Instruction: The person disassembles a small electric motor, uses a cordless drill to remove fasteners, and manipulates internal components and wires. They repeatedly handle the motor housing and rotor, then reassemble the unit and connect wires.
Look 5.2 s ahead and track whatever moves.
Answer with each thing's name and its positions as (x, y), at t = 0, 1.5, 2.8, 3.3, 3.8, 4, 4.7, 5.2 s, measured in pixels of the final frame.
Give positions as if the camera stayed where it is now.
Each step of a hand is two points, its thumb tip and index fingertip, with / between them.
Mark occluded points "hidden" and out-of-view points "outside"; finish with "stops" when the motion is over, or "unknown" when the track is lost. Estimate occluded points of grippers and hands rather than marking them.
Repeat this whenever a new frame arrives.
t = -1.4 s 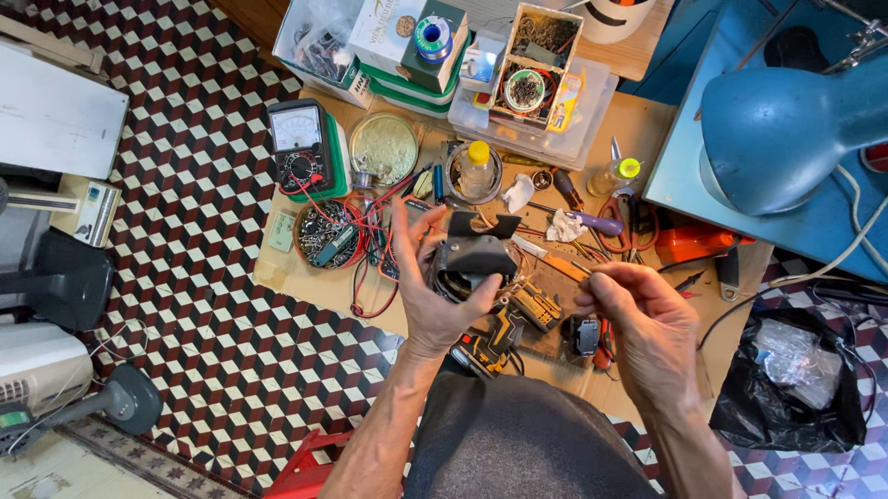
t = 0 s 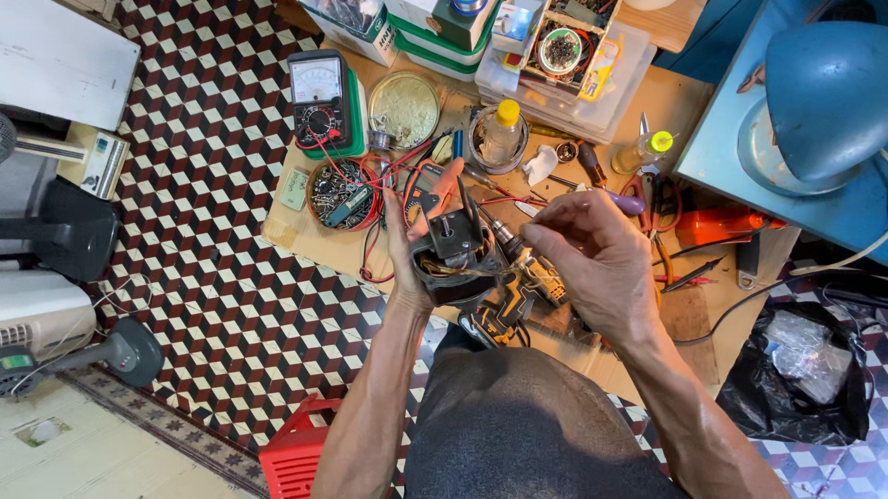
small electric motor with wires: (452, 252) (471, 258) (510, 224) (503, 227) (544, 258) (580, 270) (524, 149) (496, 132)
small plastic bottle with yellow cap: (501, 130) (501, 130) (501, 130) (501, 130) (470, 132) (488, 127) (435, 86) (439, 78)
left hand: (379, 192)/(458, 164) (410, 195)/(487, 198) (427, 299)/(443, 297) (419, 320)/(426, 313) (473, 164)/(445, 104) (492, 142)/(475, 96) (426, 101)/(407, 77) (446, 161)/(446, 93)
right hand: (532, 236)/(541, 221) (522, 254)/(506, 250) (544, 192)/(557, 185) (545, 220)/(542, 227) (588, 270)/(584, 262) (624, 286)/(615, 275) (541, 118)/(560, 137) (489, 88)/(539, 123)

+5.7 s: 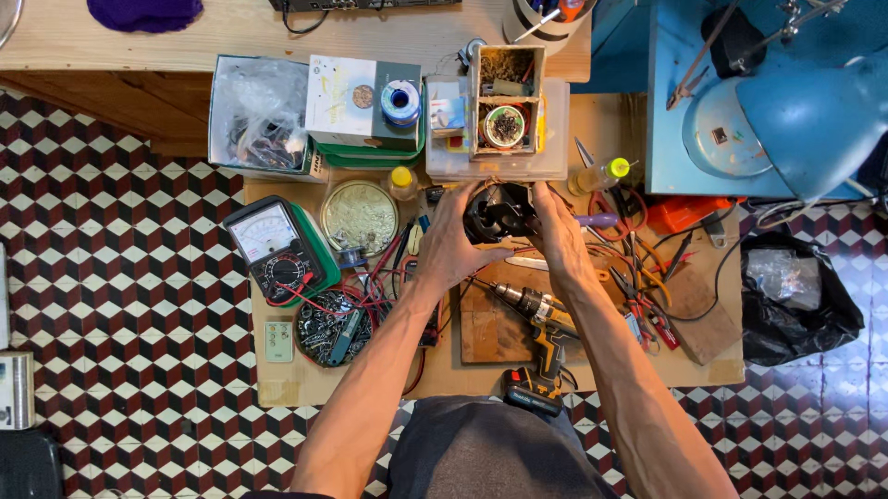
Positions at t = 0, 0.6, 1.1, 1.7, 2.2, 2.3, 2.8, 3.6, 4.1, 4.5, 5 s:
crumpled stained white tissue: (564, 227) (564, 227) (563, 229) (572, 233) (517, 276) (506, 275) (533, 275) hidden hidden hidden hidden
left hand: (510, 257)/(473, 181) (507, 239)/(474, 198) (512, 242)/(473, 184) (497, 245)/(453, 207) (518, 290)/(526, 269) (503, 297)/(516, 272) (533, 300)/(535, 281) (549, 330)/(546, 277) (505, 273)/(516, 259) (496, 291)/(491, 252) (542, 346)/(545, 338)
right hand: (547, 188)/(526, 194) (636, 237)/(581, 231) (566, 233)/(580, 230) (599, 240)/(594, 229) (544, 291)/(528, 297) (563, 290)/(535, 270) (593, 298)/(560, 263) (558, 303)/(545, 266) (565, 339)/(530, 293) (532, 362)/(507, 301) (623, 332)/(607, 325)

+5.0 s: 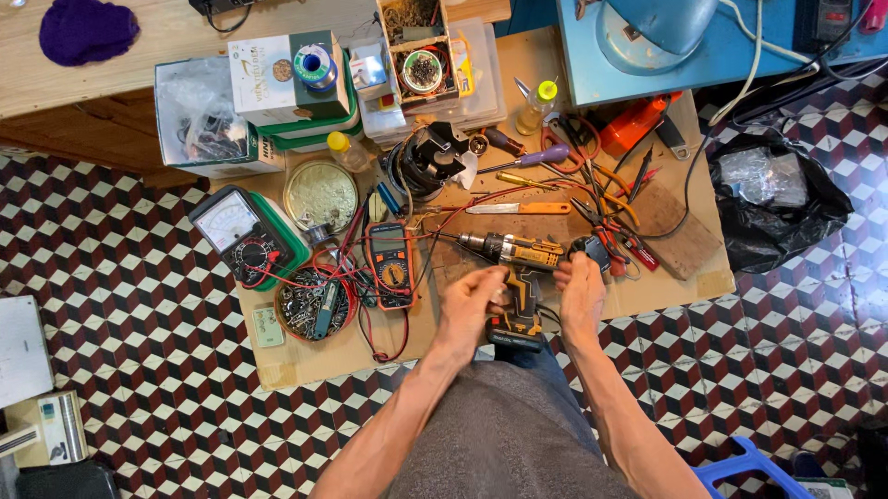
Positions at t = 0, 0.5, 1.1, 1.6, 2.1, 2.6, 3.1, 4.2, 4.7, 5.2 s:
yellow and black cordless drill: (524, 261) (529, 256) (614, 269) (543, 150) (537, 136) (535, 137) (536, 133) (460, 119) (426, 123) (411, 134)
left hand: (496, 277)/(503, 272) (428, 276)/(441, 298) (415, 243)/(382, 228) (413, 173)/(397, 160) (405, 169)/(402, 161) (407, 170)/(404, 162) (409, 171)/(403, 162) (441, 190)/(395, 153) (439, 188)/(393, 158) (440, 180)/(387, 157)
right hand: (581, 255)/(571, 256) (516, 286)/(535, 282) (592, 306)/(594, 279) (524, 197)/(529, 183) (526, 185)/(528, 172) (524, 186)/(529, 166) (526, 182)/(529, 163) (463, 171)/(467, 155) (437, 168)/(434, 140) (427, 176)/(424, 153)

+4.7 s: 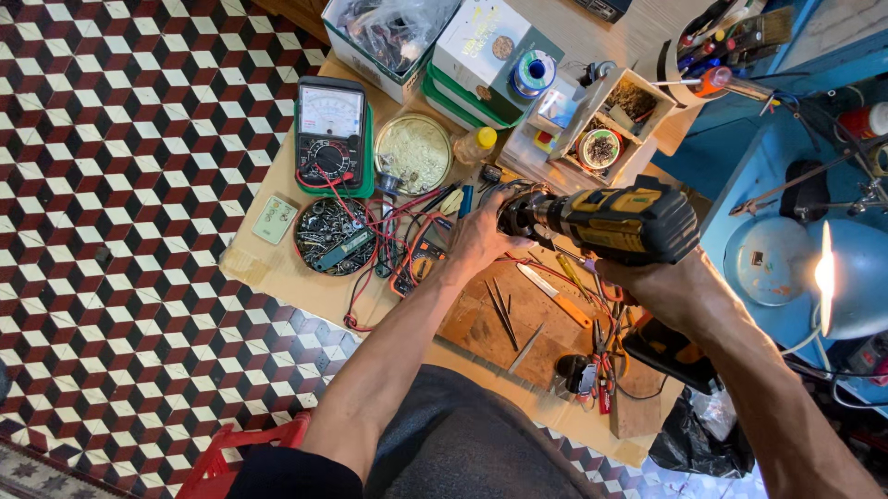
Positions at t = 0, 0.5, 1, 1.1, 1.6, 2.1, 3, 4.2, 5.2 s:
yellow and black cordless drill: (624, 229) (604, 223) (604, 229) (604, 229) (604, 233) (606, 231) (585, 243) (674, 278) (668, 276)
left hand: (529, 243)/(511, 186) (534, 238)/(506, 181) (535, 238)/(508, 184) (536, 237)/(508, 184) (536, 237)/(507, 183) (532, 235)/(504, 183) (525, 239)/(505, 182) (560, 249)/(538, 170) (556, 250)/(531, 170)
right hand: (595, 262)/(600, 234) (580, 260)/(585, 236) (583, 267)/(589, 248) (582, 267)/(587, 250) (588, 270)/(590, 250) (586, 266)/(591, 243) (591, 281)/(576, 202) (624, 295)/(621, 287) (625, 298)/(622, 285)

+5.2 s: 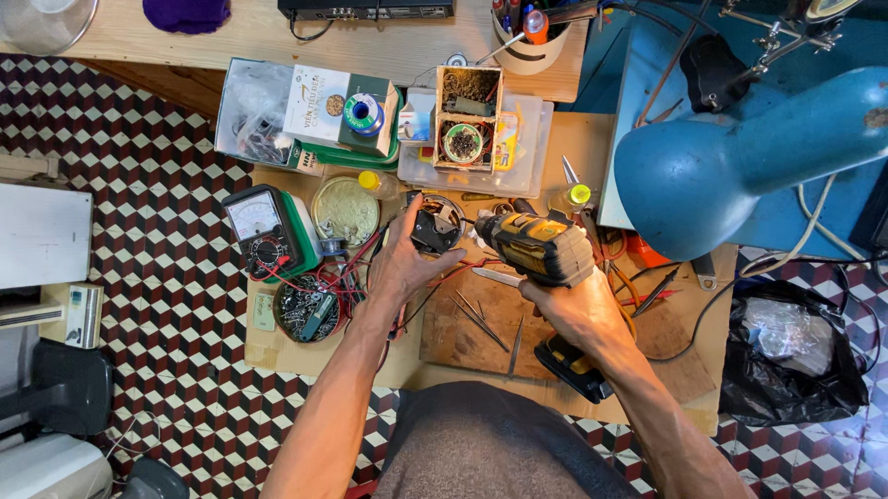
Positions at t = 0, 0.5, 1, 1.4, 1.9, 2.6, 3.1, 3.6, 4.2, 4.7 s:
small electric motor with wires: (436, 226) (438, 232) (443, 236) (445, 229) (450, 219) (450, 219) (457, 224) (471, 221) (545, 266) (490, 286)
yellow and black cordless drill: (541, 251) (509, 252) (506, 250) (497, 258) (602, 324) (545, 307) (535, 326) stops
left hand: (461, 258)/(412, 195) (462, 260)/(414, 192) (463, 257)/(417, 192) (463, 258)/(413, 193) (414, 240)/(376, 207) (450, 322)/(449, 310) (429, 314)/(425, 292) (411, 308)/(423, 315) (407, 323)/(417, 291) (380, 318)/(392, 295)
right hand: (523, 286)/(530, 269) (531, 267)/(512, 212) (509, 278)/(507, 210) (512, 273)/(490, 205) (584, 354)/(579, 333) (545, 331)/(562, 322) (423, 256)/(435, 210) (423, 250)/(445, 215) (531, 293)/(533, 279) (523, 318)/(517, 293)

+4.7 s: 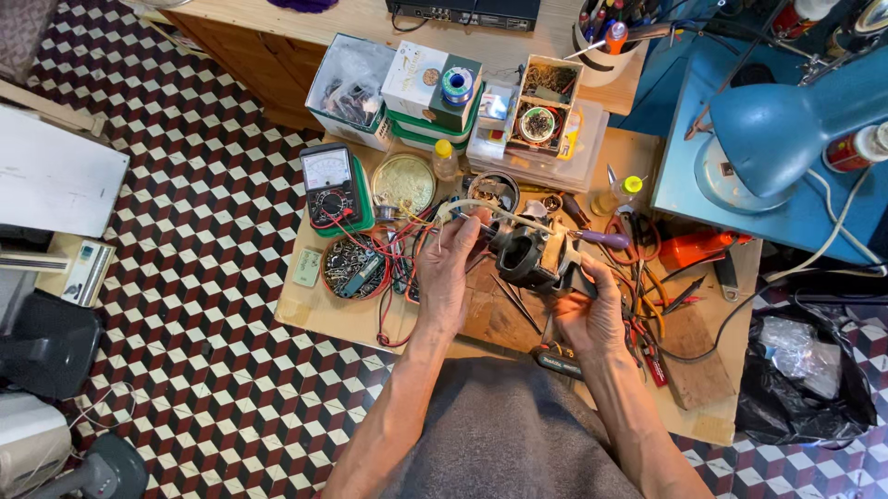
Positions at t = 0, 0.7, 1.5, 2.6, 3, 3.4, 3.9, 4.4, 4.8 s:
small electric motor with wires: (538, 258) (539, 256) (450, 281) (489, 309) (499, 315) (497, 315) (467, 317) (496, 321) (492, 312)
red-handled pliers: (651, 360) (651, 360) (651, 360) (670, 341) (637, 264) (643, 267) (516, 312) hidden hidden
left hand: (472, 227)/(481, 215) (476, 224)/(479, 225) (448, 262)/(469, 261) (488, 287)/(515, 297) (492, 284)/(528, 303) (485, 286)/(518, 303) (455, 311)/(466, 292) (484, 325)/(502, 285) (478, 307)/(499, 284)
right hand: (585, 262)/(576, 248) (593, 265)/(581, 250) (467, 319)/(501, 287) (663, 343)/(656, 345) (628, 283)/(636, 269) (629, 287)/(635, 278) (519, 318)/(526, 299) (538, 246)/(538, 266) (550, 245)/(545, 258)

